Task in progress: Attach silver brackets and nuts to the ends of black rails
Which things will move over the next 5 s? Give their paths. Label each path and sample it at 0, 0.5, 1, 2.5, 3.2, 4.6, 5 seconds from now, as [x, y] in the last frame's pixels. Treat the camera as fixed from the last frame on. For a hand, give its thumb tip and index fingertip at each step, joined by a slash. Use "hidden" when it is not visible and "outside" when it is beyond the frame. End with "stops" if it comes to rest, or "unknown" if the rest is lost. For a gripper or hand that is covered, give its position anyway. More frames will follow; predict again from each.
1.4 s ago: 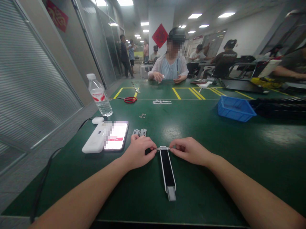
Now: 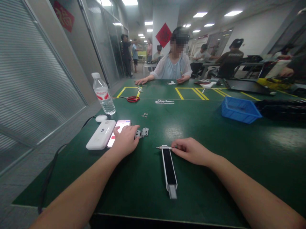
silver bracket: [138, 134] [139, 133] [149, 144] [155, 149] stops
silver bracket: [145, 132] [145, 132] [145, 132] [145, 132] [145, 132] [144, 127] [157, 135]
left hand: [137, 136]/[140, 128] [137, 137]/[141, 130] [147, 145]/[153, 141] [156, 150]/[158, 148] [158, 154]/[159, 149] [141, 136]/[146, 125] [151, 141]/[157, 134]
right hand: [173, 150]/[172, 152] [173, 150]/[172, 152] [173, 151]/[172, 152] [172, 150]/[172, 152] [172, 150]/[173, 152] [173, 152]/[170, 150] [173, 148]/[171, 145]

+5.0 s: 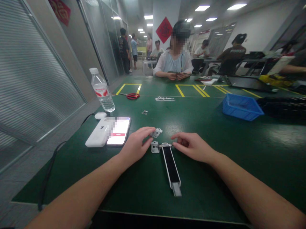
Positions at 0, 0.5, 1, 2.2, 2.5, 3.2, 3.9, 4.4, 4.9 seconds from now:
silver bracket: [157, 132] [167, 144] [172, 142] [177, 145] stops
left hand: [151, 139]/[157, 131] [163, 149]/[165, 145] [161, 149]/[166, 141] [155, 149]/[157, 148] [156, 149]/[158, 148] [157, 148]/[158, 148] [158, 150]/[158, 148] [158, 153]/[158, 143] [158, 152]/[159, 146]
right hand: [174, 145]/[171, 142] [169, 152]/[169, 143] [176, 148]/[175, 144] [182, 152]/[181, 146] [179, 152]/[178, 146] [175, 147]/[172, 146] stops

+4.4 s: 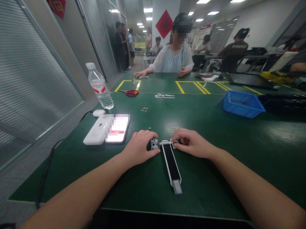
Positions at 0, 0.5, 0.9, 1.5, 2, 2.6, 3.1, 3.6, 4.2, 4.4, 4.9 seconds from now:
small silver nut: [141, 132] [141, 132] [141, 132] [141, 132] [141, 132] [141, 132] [146, 135] [156, 141] stops
left hand: [158, 151]/[158, 140] [157, 150]/[159, 144] [158, 149]/[159, 145] [158, 149]/[159, 144] [157, 149]/[159, 143] [140, 134]/[146, 126] [145, 139]/[152, 134] [152, 144]/[160, 142] [153, 147]/[161, 141] [153, 147]/[161, 142] [155, 146]/[160, 143]

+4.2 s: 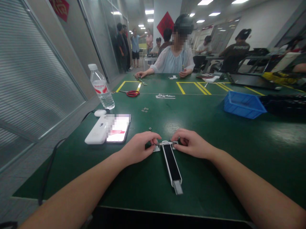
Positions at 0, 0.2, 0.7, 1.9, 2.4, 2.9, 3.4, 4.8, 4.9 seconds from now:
left hand: [153, 146]/[161, 141] [153, 147]/[161, 142] [155, 146]/[160, 143] [156, 147]/[156, 146] stops

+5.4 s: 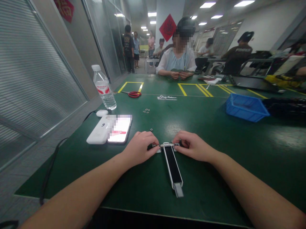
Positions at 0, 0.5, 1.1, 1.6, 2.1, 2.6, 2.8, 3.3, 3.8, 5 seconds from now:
small silver nut: [151, 130] [151, 130] [151, 130] [151, 130] [154, 133] [157, 136] [158, 137] [169, 150] [176, 139] [175, 144]
left hand: [158, 148]/[157, 148] [157, 148]/[158, 148] [157, 147]/[157, 148] [161, 148]/[161, 146] [154, 139]/[157, 134] [149, 138]/[153, 138] [156, 140]/[160, 136] [168, 151]/[172, 149] [159, 148]/[164, 145] [156, 148]/[161, 147]
right hand: [176, 147]/[174, 146] [176, 147]/[174, 147] [176, 148]/[174, 147] [176, 147]/[174, 146] [177, 146]/[175, 144] [178, 141]/[176, 142] [177, 143]/[174, 143] [170, 152]/[170, 150] [177, 140]/[175, 139] [178, 147]/[176, 147]

